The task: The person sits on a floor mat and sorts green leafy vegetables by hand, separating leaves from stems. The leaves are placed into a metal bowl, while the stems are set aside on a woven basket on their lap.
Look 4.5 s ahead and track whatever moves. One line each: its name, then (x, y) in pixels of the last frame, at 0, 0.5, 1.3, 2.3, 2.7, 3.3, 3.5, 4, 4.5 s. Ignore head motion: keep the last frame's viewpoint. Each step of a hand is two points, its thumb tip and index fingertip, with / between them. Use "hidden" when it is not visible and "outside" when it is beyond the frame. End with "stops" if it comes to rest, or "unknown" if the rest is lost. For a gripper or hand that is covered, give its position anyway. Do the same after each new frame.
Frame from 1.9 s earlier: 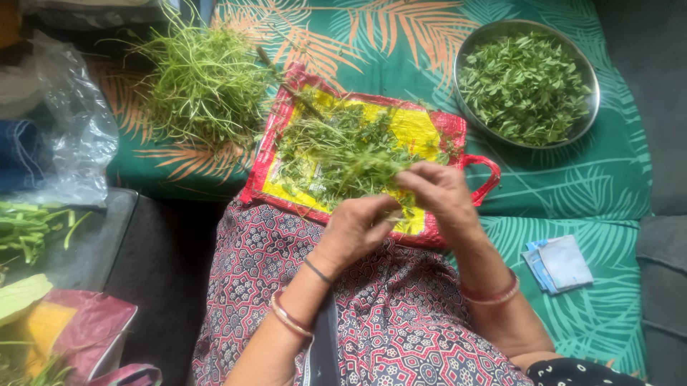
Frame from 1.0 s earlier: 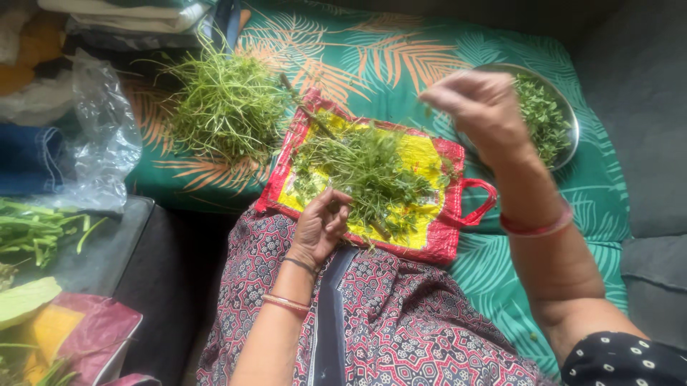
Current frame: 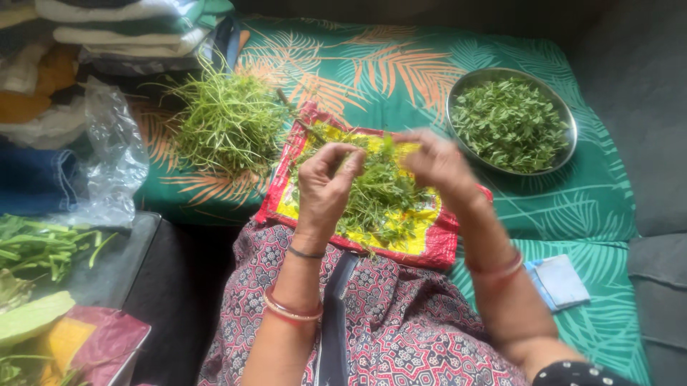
leafy green sprig: (370, 153) (341, 156) (395, 195) (374, 214) (375, 211) (326, 183) (331, 186) (375, 217) (377, 218)
left hand: (359, 154)/(363, 154) (326, 147)/(330, 153) (392, 200)/(394, 197) (366, 189)/(366, 193) (367, 187)/(368, 193) (324, 174)/(325, 177) (328, 177)/(327, 181) (381, 228)/(373, 235) (376, 220)/(371, 226)
right hand: (403, 157)/(396, 141) (411, 189)/(414, 189) (402, 203)/(405, 197) (391, 218)/(382, 221) (399, 212)/(391, 214) (379, 232)/(369, 238) (386, 228)/(374, 233) (389, 217)/(385, 219) (394, 210)/(383, 208)

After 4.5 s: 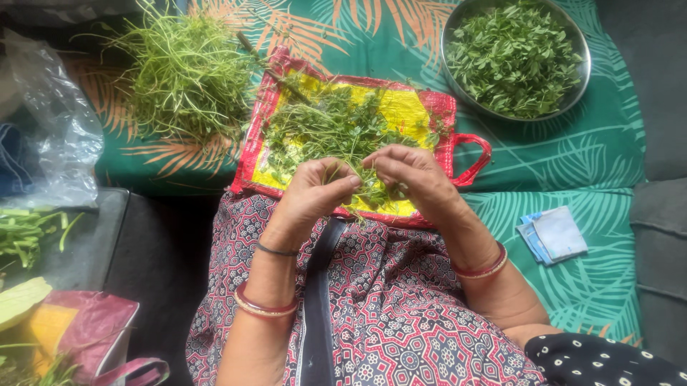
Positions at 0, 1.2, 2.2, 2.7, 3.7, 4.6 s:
leafy green sprig: hidden hidden (416, 110) (359, 159) (308, 167) (279, 157)
left hand: (358, 179)/(353, 186) outside (354, 150)/(349, 129) (344, 132)/(351, 134) (301, 138)/(310, 147) (275, 157)/(276, 150)
right hand: (379, 165)/(367, 164) (510, 65)/(511, 56) (421, 118)/(413, 120) (391, 153)/(371, 160) (362, 186)/(347, 200) (356, 173)/(360, 169)

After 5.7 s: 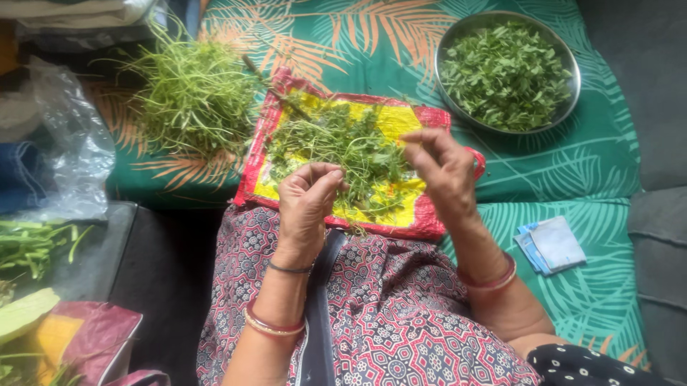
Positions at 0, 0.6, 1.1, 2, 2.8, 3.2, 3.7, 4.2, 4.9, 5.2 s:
leafy green sprig: (348, 193) (353, 200) (357, 207) (358, 206) (355, 202) (356, 190) (315, 214) (291, 194) (364, 198) hidden
left hand: (337, 174)/(337, 171) (346, 178)/(345, 176) (354, 182)/(354, 180) (354, 188)/(354, 189) (349, 190)/(349, 190) (351, 191)/(352, 195) (304, 174)/(304, 174) (291, 153)/(292, 154) (364, 198)/(362, 200) (282, 136)/(278, 136)
right hand: (409, 150)/(404, 139) (409, 162)/(393, 165) (404, 162)/(381, 155) (372, 177)/(373, 170) (378, 178)/(378, 174) (371, 180)/(374, 181) (513, 64)/(515, 48) (395, 153)/(394, 144) (370, 200)/(375, 195) (466, 142)/(470, 134)

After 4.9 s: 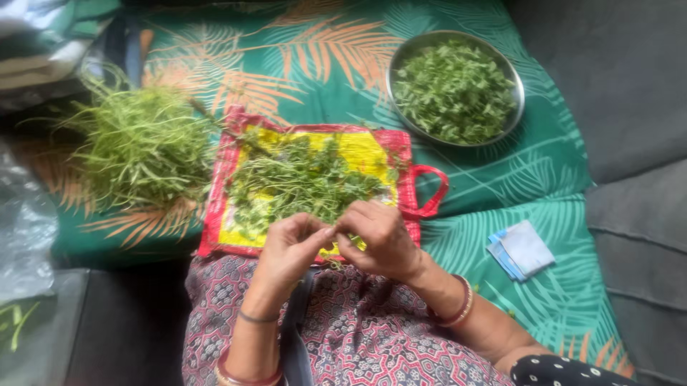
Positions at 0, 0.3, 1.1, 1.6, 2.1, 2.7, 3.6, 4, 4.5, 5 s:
leafy green sprig: hidden hidden (296, 235) (324, 196) (301, 217) (240, 199) (273, 219) hidden hidden hidden
leafy green sprig: hidden hidden hidden hidden hidden hidden hidden hidden (298, 171) (343, 119)
left hand: (334, 231)/(333, 233) (244, 179)/(240, 179) (256, 203)/(254, 194) (308, 212)/(309, 198) (268, 193)/(274, 200) (226, 193)/(232, 199) (254, 204)/(256, 210) (95, 126)/(145, 154) (266, 206)/(269, 214) (303, 208)/(308, 206)
right hand: (340, 234)/(345, 229) (427, 166)/(429, 158) (299, 240)/(306, 232) (340, 191)/(337, 186) (330, 222)/(322, 218) (343, 212)/(335, 198) (328, 224)/(315, 223) (427, 119)/(425, 111) (312, 172)/(299, 167) (360, 117)/(350, 115)

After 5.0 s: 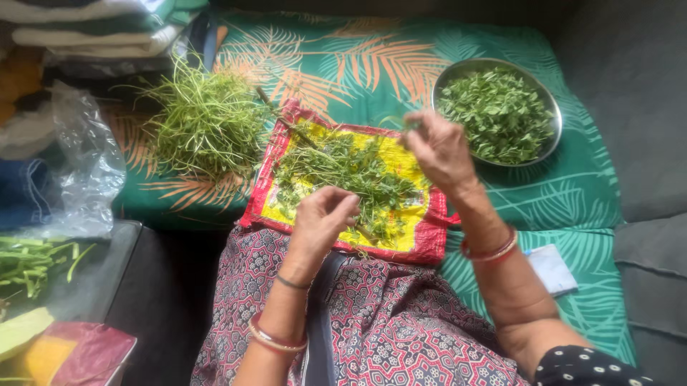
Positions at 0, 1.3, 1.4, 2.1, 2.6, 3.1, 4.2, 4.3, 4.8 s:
leafy green sprig: (399, 122) (416, 170) (420, 168) (383, 187) (371, 207) (372, 215) (370, 213) (371, 213) (375, 214)
left hand: (354, 196)/(356, 197) (275, 166)/(278, 168) (267, 159)/(269, 158) (377, 191)/(376, 192) (370, 212)/(366, 211) (364, 217)/(363, 219) (364, 214)/(363, 216) stops
right hand: (416, 123)/(406, 120) (424, 173)/(424, 165) (427, 174)/(429, 166) (395, 190)/(392, 180) (377, 211)/(375, 200) (381, 215)/(371, 205) (385, 219)/(379, 198) stops

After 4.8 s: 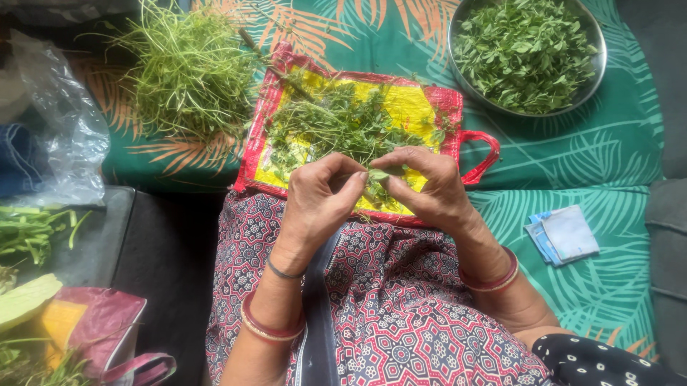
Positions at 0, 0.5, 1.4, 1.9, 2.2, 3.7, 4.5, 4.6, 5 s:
leafy green sprig: hidden hidden hidden hidden hidden (377, 139) (403, 137) (443, 101) hidden
left hand: (363, 174)/(362, 175) (368, 180)/(366, 180) (368, 175)/(366, 177) (336, 161)/(337, 162) (225, 69)/(221, 48) (342, 148)/(350, 151) (368, 164)/(366, 168) (364, 165)/(365, 168) (335, 149)/(338, 145)
right hand: (391, 181)/(381, 162) (393, 184)/(388, 175) (412, 159)/(392, 166) (497, 88)/(497, 86) (561, 18)/(560, 22) (391, 141)/(391, 132) (412, 137)/(411, 136) (441, 112)/(440, 116) (457, 95)/(460, 90)

